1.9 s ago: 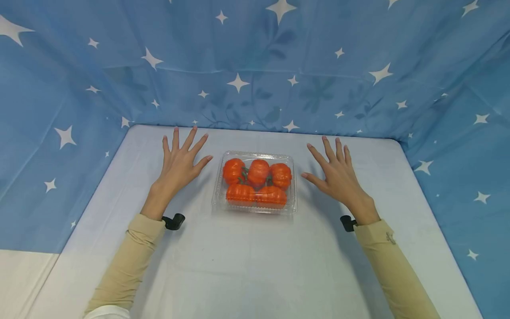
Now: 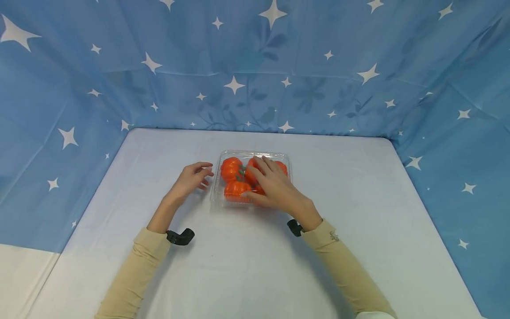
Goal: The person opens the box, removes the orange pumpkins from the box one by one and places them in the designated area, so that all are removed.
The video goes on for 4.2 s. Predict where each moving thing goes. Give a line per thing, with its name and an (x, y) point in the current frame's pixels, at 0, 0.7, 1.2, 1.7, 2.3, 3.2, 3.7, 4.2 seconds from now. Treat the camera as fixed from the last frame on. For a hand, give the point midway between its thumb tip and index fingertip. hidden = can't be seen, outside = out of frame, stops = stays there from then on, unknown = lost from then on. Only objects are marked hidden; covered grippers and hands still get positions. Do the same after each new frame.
left hand: (214, 167) (216, 174) (218, 176) stops
right hand: (249, 182) (230, 195) (230, 195) (231, 190) (231, 191) (253, 194) (266, 192) (280, 187)

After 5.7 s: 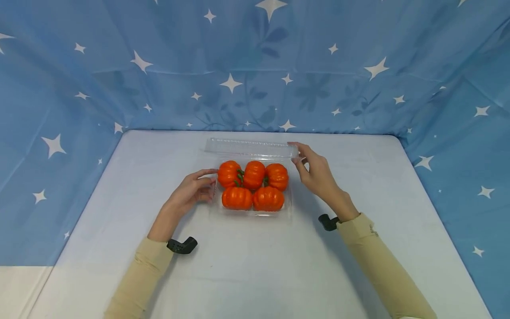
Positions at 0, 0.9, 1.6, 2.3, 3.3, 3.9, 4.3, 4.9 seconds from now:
right hand: (296, 152) (290, 136) (289, 149) (289, 155) (276, 186) (277, 185) (285, 180) (295, 178)

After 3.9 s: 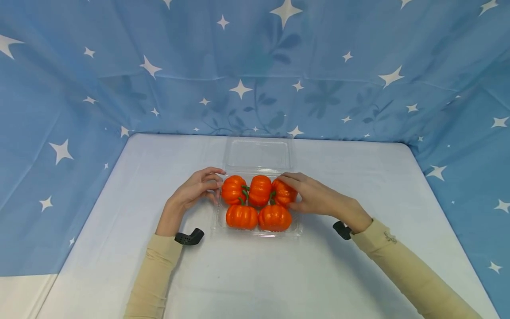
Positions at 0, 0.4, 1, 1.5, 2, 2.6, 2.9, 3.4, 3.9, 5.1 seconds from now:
small orange pumpkin: (284, 191) (290, 189) (296, 185) (312, 173) (316, 166) stops
right hand: (287, 194) (295, 189) (306, 188) (323, 177) (326, 169) (322, 166) (323, 164) (325, 168) (306, 175) (268, 191)

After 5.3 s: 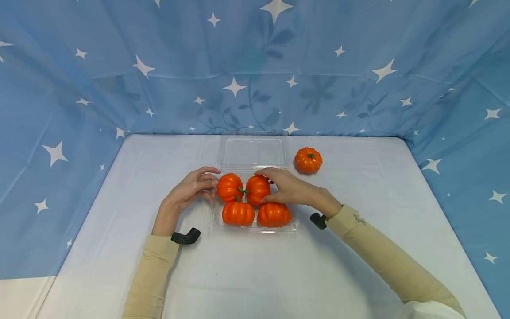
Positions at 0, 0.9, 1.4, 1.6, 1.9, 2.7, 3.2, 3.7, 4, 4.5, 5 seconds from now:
small orange pumpkin: (257, 191) (257, 191) (258, 191) (258, 191) (260, 190) (267, 183) (282, 177) (302, 176) (313, 179) (331, 176) (340, 166)
right hand: (261, 188) (259, 190) (260, 191) (262, 191) (265, 189) (277, 184) (292, 180) (314, 181) (326, 184) (344, 181) (352, 169)

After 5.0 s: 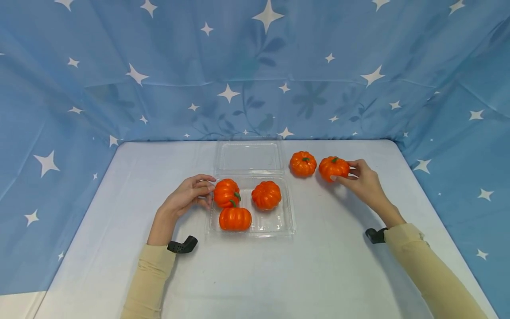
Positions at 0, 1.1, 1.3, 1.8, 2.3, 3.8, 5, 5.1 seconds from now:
right hand: (346, 172) (339, 164) (338, 163) (339, 162) (329, 164) (277, 191) (264, 196) (263, 196)

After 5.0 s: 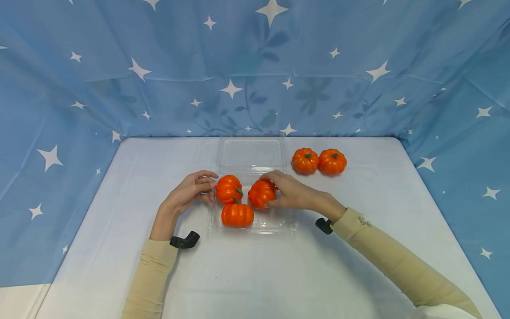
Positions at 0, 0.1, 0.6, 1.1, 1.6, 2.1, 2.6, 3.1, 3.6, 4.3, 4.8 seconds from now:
small orange pumpkin: (262, 194) (263, 194) (266, 196) (262, 195) (261, 196) (261, 197) (261, 198) (262, 195) (264, 196) (272, 191) (291, 184)
right hand: (266, 193) (265, 193) (264, 195) (263, 195) (263, 196) (264, 197) (264, 200) (266, 196) (266, 197) (277, 190) (296, 184)

